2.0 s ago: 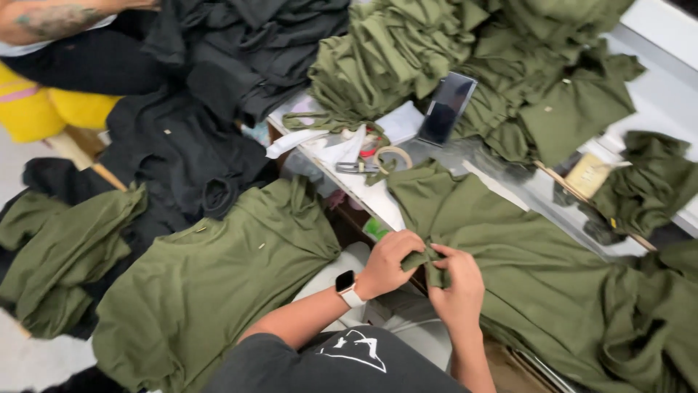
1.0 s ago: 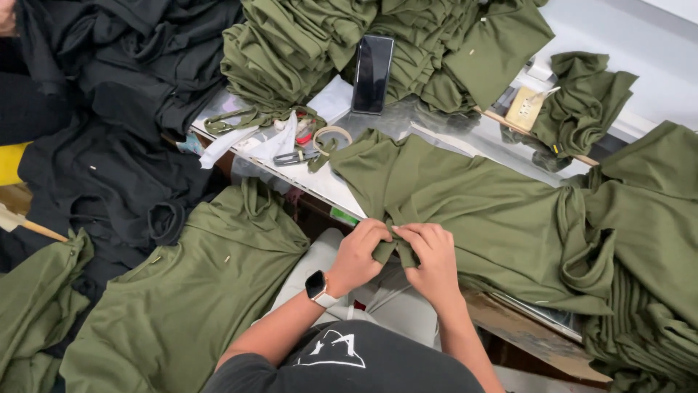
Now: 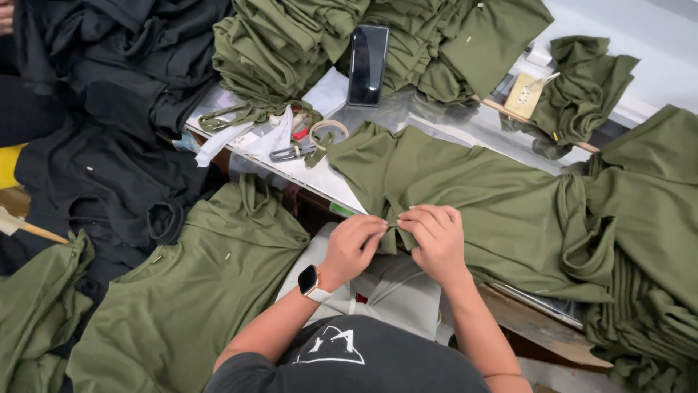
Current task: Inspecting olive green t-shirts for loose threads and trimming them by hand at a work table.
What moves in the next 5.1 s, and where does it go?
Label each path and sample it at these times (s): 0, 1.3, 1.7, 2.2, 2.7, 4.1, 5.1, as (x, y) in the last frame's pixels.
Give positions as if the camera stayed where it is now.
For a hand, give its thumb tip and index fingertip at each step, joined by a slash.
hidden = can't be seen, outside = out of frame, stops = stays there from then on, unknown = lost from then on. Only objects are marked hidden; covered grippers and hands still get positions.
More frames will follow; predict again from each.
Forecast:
olive green t-shirt: (469, 205) (472, 208) (477, 201) (493, 228) (495, 222) (472, 240) (483, 242)
left hand: (386, 233)/(388, 226) (383, 228)/(385, 228) (383, 226)/(384, 227) (416, 236)/(412, 235) (416, 239)/(413, 233) (403, 240)/(402, 237) (406, 231)/(404, 228)
right hand: (431, 231)/(400, 224) (418, 235)/(398, 232) (411, 231)/(395, 214) (446, 254)/(438, 248) (444, 244)/(435, 245) (427, 257)/(416, 252) (429, 251)/(422, 251)

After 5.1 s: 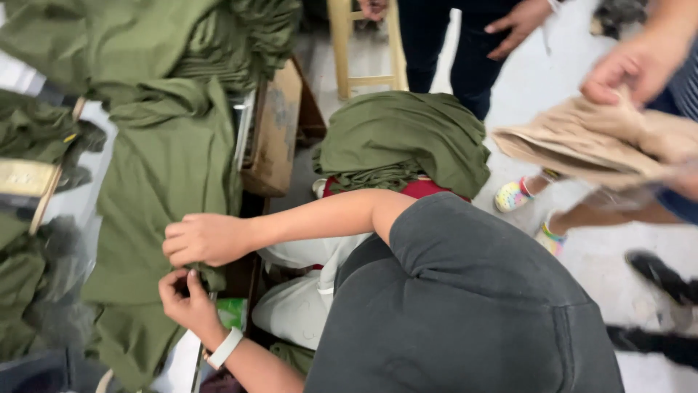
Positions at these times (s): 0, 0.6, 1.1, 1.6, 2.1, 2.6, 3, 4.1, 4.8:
olive green t-shirt: (164, 202) (104, 246) (86, 255) (78, 252) (80, 251) (82, 252) (87, 253) (131, 293) (117, 342)
left hand: (188, 272)/(185, 276) (137, 325)/(139, 323) (151, 302)/(140, 294) (134, 327)/(128, 315) (158, 300)/(172, 296) (172, 300)/(182, 291) (183, 299)/(178, 286) (164, 306)/(166, 297) (170, 337)/(180, 323)
right hand: (182, 254)/(186, 261) (138, 295)/(130, 305) (115, 268)/(121, 272) (143, 271)/(156, 265) (133, 292)/(137, 287) (143, 294)/(138, 284) (146, 290)/(144, 289) (180, 281)/(178, 280) (161, 326)/(172, 313)

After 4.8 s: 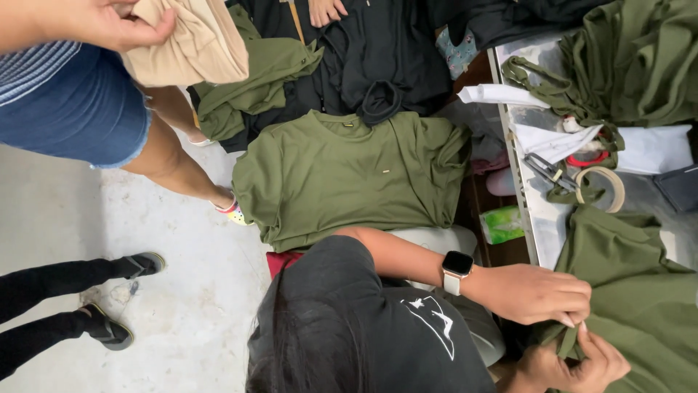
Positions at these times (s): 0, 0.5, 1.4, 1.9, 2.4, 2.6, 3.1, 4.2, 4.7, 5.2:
olive green t-shirt: (633, 306) (633, 297) (626, 281) (623, 267) (620, 275) (631, 281) (636, 295) (654, 312) (655, 341) outside
left hand: (572, 322)/(564, 320) (565, 312)/(563, 313) (555, 294)/(544, 293) (551, 289)/(546, 286) (541, 296)/(557, 294) (558, 296)/(584, 296) (572, 306)/(569, 309) (568, 315)/(560, 316) (566, 328)/(564, 327) (556, 359)/(565, 360)
right hand: (586, 318)/(579, 331) (579, 306)/(571, 327) (564, 307)/(566, 305) (566, 281)/(565, 296) (579, 293)/(571, 301) (580, 302)/(573, 307) (567, 307)/(574, 308) (559, 314)/(584, 317) (561, 317)/(562, 315) (579, 347)/(571, 347)

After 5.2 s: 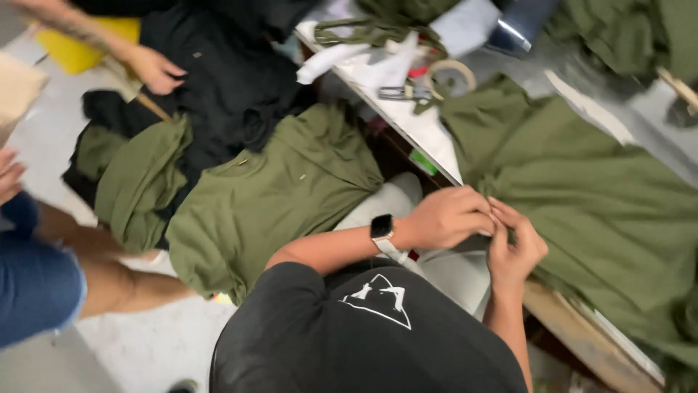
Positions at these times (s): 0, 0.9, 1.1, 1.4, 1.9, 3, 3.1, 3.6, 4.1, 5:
olive green t-shirt: (578, 202) (593, 207) (593, 209) (601, 211) (599, 209) (593, 206) (593, 204) (596, 204) (593, 204) (602, 197)
metal thread snips: (404, 93) (420, 82) (458, 155) (480, 194) (439, 134) (393, 78) stops
left hand: (485, 230)/(496, 226) (398, 87)/(416, 82) (461, 161)/(456, 143) (477, 205)/(471, 182) (439, 142)/(433, 129) (493, 215)/(489, 211) (501, 220)/(498, 220) (496, 216)/(501, 223) (489, 212)/(493, 222) (465, 124)/(457, 154)
right hand: (497, 208)/(492, 213) (514, 204)/(515, 212) (512, 202)/(511, 207) (499, 201)/(500, 202) (555, 223)/(541, 222) (527, 224)/(522, 223) (547, 239)/(541, 237) (514, 218)/(515, 218) (519, 227)/(518, 229) (659, 300)/(672, 298)

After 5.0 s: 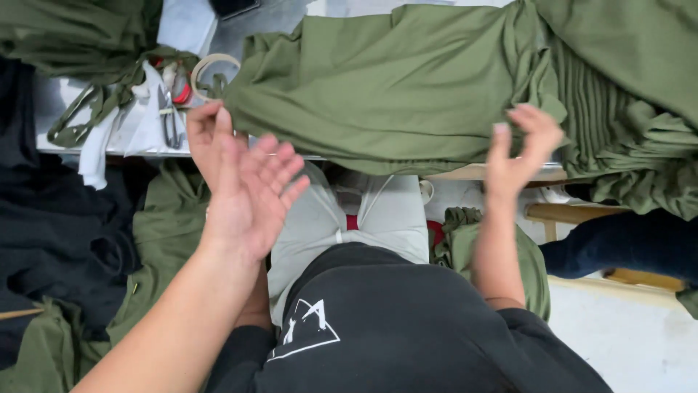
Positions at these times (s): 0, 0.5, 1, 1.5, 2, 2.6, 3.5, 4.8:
olive green t-shirt: (393, 87) (414, 90) (392, 89) (387, 89) (386, 92) (389, 92) (390, 96) (404, 98)
left hand: (221, 132)/(269, 142) (266, 123)/(233, 128) (262, 140)/(265, 134) (267, 140)/(263, 138) (262, 135)/(266, 128) (267, 138)/(268, 129) (258, 147)/(253, 146) (415, 175)/(404, 172)
right hand: (501, 125)/(509, 115) (649, 55)/(670, 44) (536, 122)/(548, 106) (536, 119)/(558, 116) (551, 123)/(572, 128) (549, 127)/(560, 134) (464, 127)/(479, 131) (419, 183)/(428, 173)

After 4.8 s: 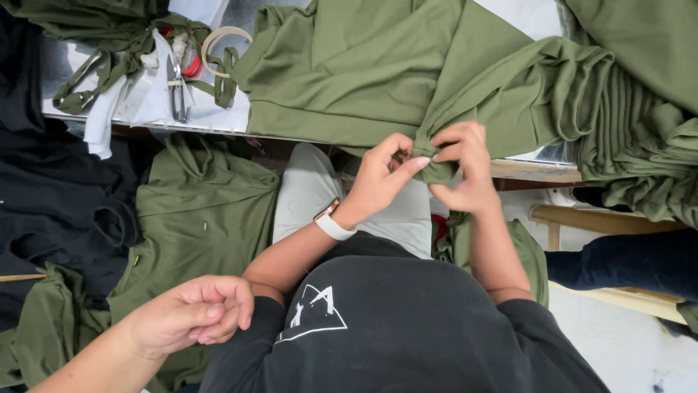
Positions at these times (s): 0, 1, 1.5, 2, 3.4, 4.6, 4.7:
left hand: (425, 161)/(414, 157) (399, 144)/(398, 141) (394, 139)/(393, 139) (398, 142)/(395, 140) (311, 152)/(275, 103) (252, 114)/(274, 122) (254, 106)/(269, 113)
right hand: (430, 168)/(439, 158) (412, 128)/(427, 139) (411, 131)/(428, 142) (410, 132)/(427, 143) (451, 129)/(443, 132) (415, 176)/(408, 151) (430, 158)/(414, 131)

